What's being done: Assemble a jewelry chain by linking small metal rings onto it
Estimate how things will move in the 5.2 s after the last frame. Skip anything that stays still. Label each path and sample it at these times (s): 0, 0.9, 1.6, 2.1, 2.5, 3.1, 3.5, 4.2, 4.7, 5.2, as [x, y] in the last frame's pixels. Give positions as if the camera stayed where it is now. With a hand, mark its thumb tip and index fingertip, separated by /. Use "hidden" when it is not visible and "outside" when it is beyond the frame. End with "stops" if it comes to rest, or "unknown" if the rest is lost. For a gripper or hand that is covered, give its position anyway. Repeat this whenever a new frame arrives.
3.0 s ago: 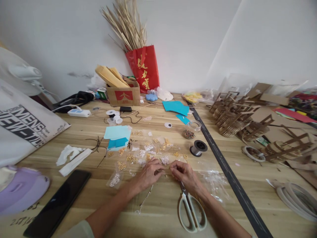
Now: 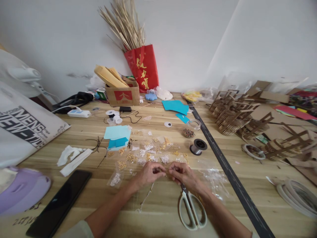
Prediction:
thin beaded jewelry chain: [151, 188] [151, 189] [151, 188] [151, 188] [151, 189] [154, 182] [155, 179] [155, 179] [155, 178] [153, 182]
left hand: [165, 175]/[166, 174] [165, 177]/[164, 178] [164, 173]/[164, 175] [164, 177]/[164, 177] [162, 178]/[164, 178] [146, 166]/[150, 165] [134, 173]/[135, 176] [140, 173]/[140, 176] [155, 169]/[151, 169] [155, 173]/[155, 172]
right hand: [167, 170]/[170, 175] [166, 172]/[169, 177] [165, 170]/[170, 171] [164, 173]/[167, 176] [165, 178]/[166, 182] [164, 186]/[163, 193] [164, 186]/[163, 193] [164, 185]/[162, 191] [163, 183]/[165, 187] [159, 177]/[162, 180]

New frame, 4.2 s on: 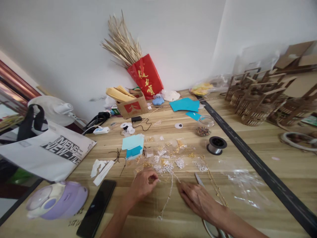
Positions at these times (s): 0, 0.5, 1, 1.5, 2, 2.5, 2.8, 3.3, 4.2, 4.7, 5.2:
thin beaded jewelry chain: [172, 185] [171, 184] [169, 188] [168, 191] [167, 193] [167, 199] [166, 201] [165, 200] [167, 192] stops
left hand: [156, 179]/[156, 183] [168, 176]/[166, 175] [170, 179]/[170, 178] [171, 179]/[171, 181] [176, 183]/[175, 184] [176, 187]/[176, 189] [177, 187]/[177, 190] [177, 186]/[179, 189] [173, 180]/[172, 183] [173, 181]/[172, 184] [174, 182]/[174, 185]
right hand: [182, 192]/[181, 198] [180, 189]/[183, 193] [174, 184]/[179, 186] [175, 181]/[181, 186] [175, 183]/[179, 186] [176, 186]/[179, 190] [176, 186]/[180, 192] [174, 184]/[180, 189] [174, 187]/[176, 185] [175, 186]/[177, 188] [176, 183]/[180, 188]

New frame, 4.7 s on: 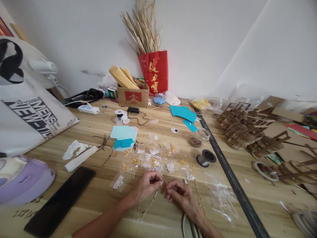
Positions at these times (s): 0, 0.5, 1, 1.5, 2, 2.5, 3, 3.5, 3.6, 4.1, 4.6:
thin beaded jewelry chain: [156, 194] [156, 194] [156, 194] [156, 195] [156, 194] [156, 195] [155, 196] [155, 196] [155, 196] [152, 201] [143, 217]
left hand: [164, 183]/[161, 186] [165, 185]/[163, 188] [165, 184]/[163, 187] [165, 186]/[163, 188] [165, 185]/[163, 188] [166, 186]/[163, 188] [168, 187]/[164, 189] [168, 188]/[165, 190] [168, 188]/[166, 190] [166, 191]/[165, 194] [163, 191]/[164, 196]

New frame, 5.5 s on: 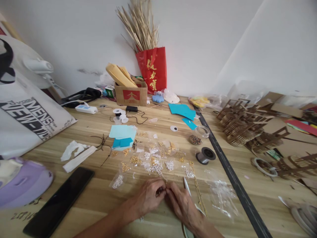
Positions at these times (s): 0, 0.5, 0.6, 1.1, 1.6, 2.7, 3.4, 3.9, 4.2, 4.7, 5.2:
thin beaded jewelry chain: [142, 218] [142, 218] [142, 218] [142, 217] [143, 219] [145, 212] [148, 208] [153, 199] stops
left hand: [162, 191]/[163, 196] [162, 191]/[163, 196] [163, 191]/[162, 196] [164, 190]/[167, 194] [165, 195]/[167, 199] [168, 194]/[168, 196] [171, 192]/[166, 193] [169, 188]/[163, 189] [168, 186]/[162, 187] [162, 185]/[162, 188] [165, 182]/[166, 186]
right hand: [168, 191]/[166, 197] [169, 191]/[166, 197] [169, 191]/[166, 196] [170, 186]/[168, 191] [174, 182]/[173, 187] [172, 183]/[172, 190] [172, 185]/[168, 185] [174, 186]/[165, 182] [176, 185]/[170, 186] [176, 181]/[174, 185] [178, 180]/[176, 185]

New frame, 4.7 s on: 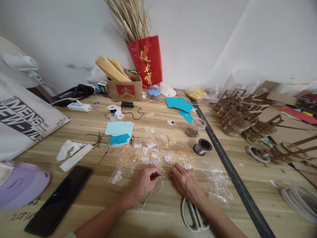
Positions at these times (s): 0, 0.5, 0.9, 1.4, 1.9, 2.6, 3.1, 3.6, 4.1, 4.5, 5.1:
left hand: [160, 177]/[160, 180] [163, 175]/[164, 178] [165, 176]/[167, 178] stops
right hand: [174, 173]/[172, 177] [175, 172]/[173, 176] [173, 172]/[172, 177] [172, 173]/[172, 176] [172, 174]/[173, 177] [178, 168]/[177, 171] [181, 166]/[178, 167] [168, 175]/[163, 176] [168, 174]/[165, 173] [169, 174]/[165, 175] [169, 174]/[166, 177]

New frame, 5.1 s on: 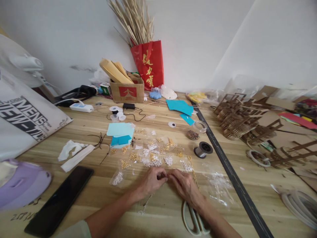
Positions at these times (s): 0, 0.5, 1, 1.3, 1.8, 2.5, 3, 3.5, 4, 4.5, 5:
thin beaded jewelry chain: [152, 195] [154, 192] [155, 189] [155, 189] [155, 189] [155, 190] [152, 195] [151, 196] [152, 195] [153, 193] [153, 192]
right hand: [171, 176]/[167, 179] [170, 176]/[166, 178] [170, 177]/[165, 178] [170, 176]/[167, 178] [171, 177]/[169, 177] [173, 179]/[168, 179] [171, 181]/[163, 178] [169, 179]/[164, 178] [169, 177]/[166, 177] [173, 175]/[170, 172] [172, 176]/[168, 177]

